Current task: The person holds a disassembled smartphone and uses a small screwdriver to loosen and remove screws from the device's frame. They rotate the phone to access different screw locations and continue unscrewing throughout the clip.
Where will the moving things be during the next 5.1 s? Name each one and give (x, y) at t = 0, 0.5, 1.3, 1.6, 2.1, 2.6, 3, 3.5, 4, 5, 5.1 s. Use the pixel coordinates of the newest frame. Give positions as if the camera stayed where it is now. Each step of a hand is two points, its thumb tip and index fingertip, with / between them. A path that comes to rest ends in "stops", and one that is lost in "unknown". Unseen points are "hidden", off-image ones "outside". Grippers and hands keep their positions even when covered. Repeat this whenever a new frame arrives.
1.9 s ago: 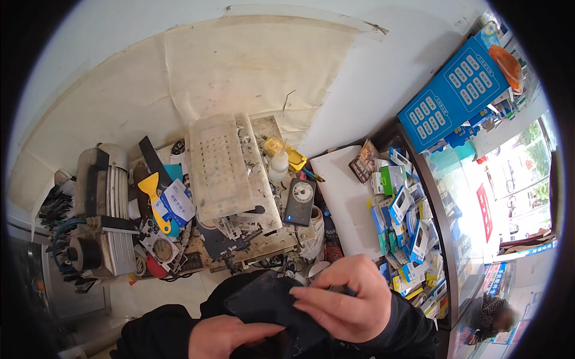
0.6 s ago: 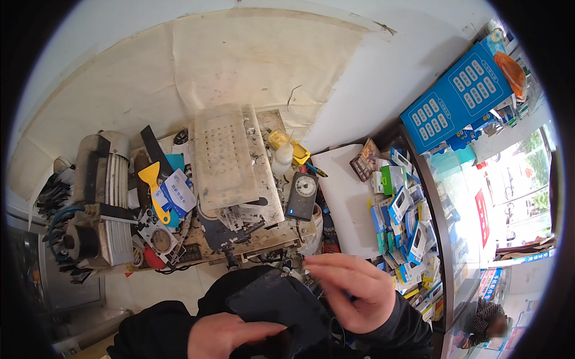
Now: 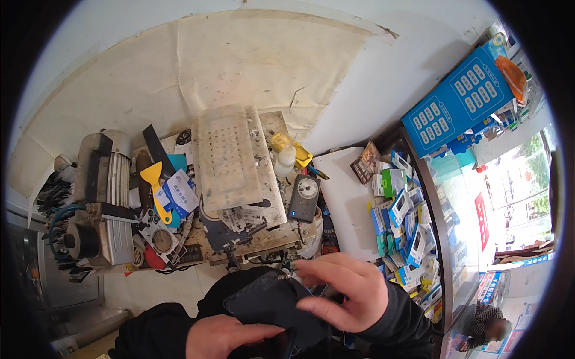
black phone back cover: (275, 308) (278, 311) (279, 327) (280, 327) (285, 319) (290, 329) (279, 327) (216, 316) (184, 312) (204, 304) (204, 304)
disassembled smartphone: (264, 349) (264, 349) hidden hidden hidden hidden hidden hidden (171, 341) (189, 340) (189, 340)
left hand: outside/(292, 330) outside/(290, 331) outside/(293, 353) outside/(293, 354) outside/(294, 349) outside/(292, 357) outside/(282, 357) outside/(220, 347) outside/(190, 341) outside/(212, 335) outside/(212, 335)
right hand: (306, 292)/(305, 272) (315, 275)/(314, 262) (293, 313)/(284, 287) (293, 303)/(288, 285) (296, 281)/(301, 274) (327, 234)/(321, 228) (301, 258)/(312, 266) (183, 223)/(161, 205) (180, 213)/(179, 201) (180, 210)/(143, 191) (182, 210)/(144, 191)

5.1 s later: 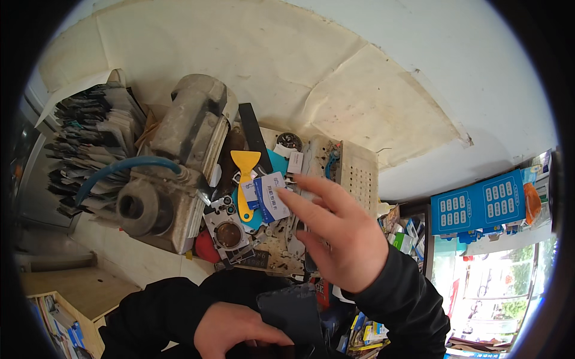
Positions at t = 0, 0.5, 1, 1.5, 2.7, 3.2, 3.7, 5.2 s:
black phone back cover: (294, 320) (297, 331) (303, 333) (302, 337) (296, 344) (291, 337) (293, 345) (299, 334)
disassembled smartphone: (265, 353) (271, 353) outside outside outside outside outside outside
left hand: outside/(299, 349) outside/(291, 348) outside outside outside outside outside outside/(282, 353)
right hand: (314, 229)/(288, 195) (284, 311)/(261, 290) (293, 302)/(283, 288) (297, 314)/(296, 299) (315, 314)/(308, 309) (327, 290)/(319, 275) (304, 318)/(297, 309) (313, 308)/(311, 298)

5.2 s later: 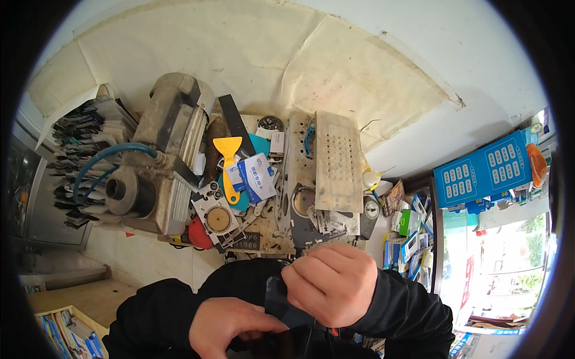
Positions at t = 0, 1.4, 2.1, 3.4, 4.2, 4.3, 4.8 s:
black phone back cover: (289, 314) (276, 312) (272, 318) (281, 316) (283, 311) (282, 311) (286, 310)
disassembled smartphone: (268, 346) (250, 345) (253, 350) (263, 348) (263, 345) (265, 344) (268, 342)
right hand: (303, 285)/(295, 273) (313, 230)/(305, 209) (298, 296)/(281, 276) (305, 291)/(290, 274) (302, 281)/(287, 261) (304, 286)/(289, 266) (304, 277)/(296, 264)

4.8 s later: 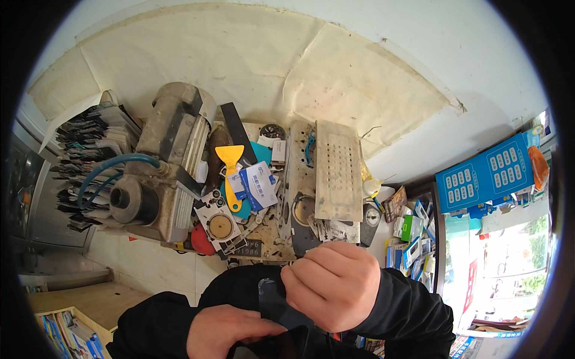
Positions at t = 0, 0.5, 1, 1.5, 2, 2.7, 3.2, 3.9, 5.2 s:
black phone back cover: (286, 316) (289, 316) (292, 318) (303, 320) (306, 326) (303, 330) (302, 324) (307, 320) (303, 324)
disassembled smartphone: (268, 346) (268, 345) (266, 349) (270, 352) (274, 354) (280, 355) (279, 348) (286, 346) (272, 349)
left hand: outside/(285, 335) outside/(284, 332) outside/(286, 337) outside/(293, 341) outside/(301, 343) outside/(297, 348) outside/(300, 337) outside/(305, 335) outside/(289, 333)
right hand: (303, 285)/(295, 272) (310, 274)/(307, 256) (316, 272)/(301, 255) (314, 283)/(308, 264) (312, 297)/(293, 291) (304, 302)/(291, 295) (307, 313)/(291, 307) (307, 310)/(295, 304) (336, 272)/(327, 252)

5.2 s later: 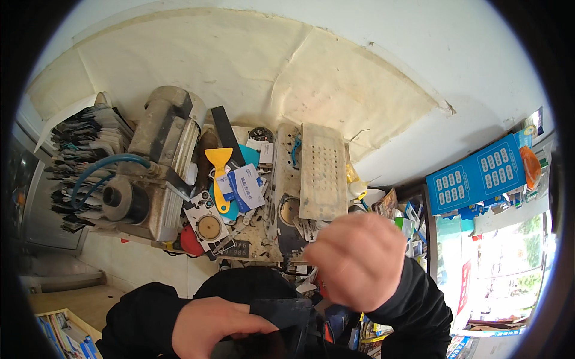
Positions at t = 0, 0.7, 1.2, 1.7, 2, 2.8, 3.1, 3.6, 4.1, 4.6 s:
black phone back cover: (286, 320) (281, 313) (314, 315) (317, 321) (298, 316) (235, 199) (239, 183) stops
disassembled smartphone: (259, 346) (251, 344) (278, 342) (262, 339) (234, 329) (175, 300) (193, 277) (244, 263) (271, 255) (298, 268)
yellow electric screwdriver tool: (354, 179) (354, 179) (354, 179) (354, 179) (354, 179) (354, 179) (354, 179) (345, 181) (398, 206) (402, 269)
left hand: outside/(275, 331) outside/(270, 324) outside/(287, 320) outside/(282, 325) outside/(264, 305) (151, 313)/(208, 287) (161, 258)/(221, 264) (198, 248)/(271, 251) (221, 240)/(297, 248) (245, 236)/(314, 253)
right hand: (320, 270)/(308, 249) (305, 283)/(298, 275) (319, 287)/(328, 286) (315, 308)/(314, 300) (324, 302)/(317, 282) (239, 238)/(239, 220) (279, 289)/(277, 259) (345, 199)/(348, 168) (393, 230)/(389, 197) (376, 294)/(380, 255)

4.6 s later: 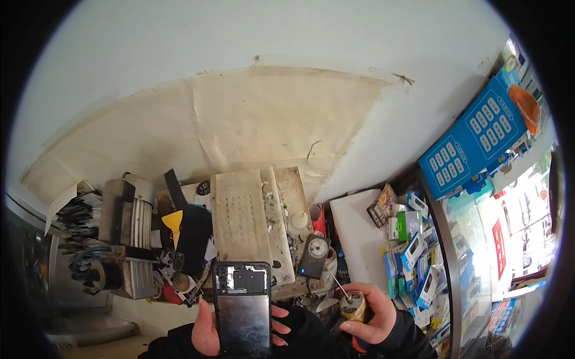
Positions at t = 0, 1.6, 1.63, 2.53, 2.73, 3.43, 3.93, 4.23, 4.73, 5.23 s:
disassembled smartphone: (243, 312) (251, 333) (251, 333) (251, 338) (251, 338) (253, 339) stops
yellow electric screwdriver tool: (353, 307) (344, 317) (344, 317) (349, 321) (348, 322) (349, 325) (348, 328) stops
left hand: (184, 292)/(266, 295) (208, 316)/(279, 322) (208, 317)/(279, 322) (211, 323)/(278, 323) (211, 322)/(282, 333) (213, 320)/(282, 334) (213, 322)/(280, 332) stops
right hand: (340, 328)/(343, 285) (332, 339)/(316, 312) (332, 339)/(316, 312) (336, 343)/(320, 317) (335, 344)/(321, 318) (334, 344)/(319, 322) (335, 348)/(319, 327) stops

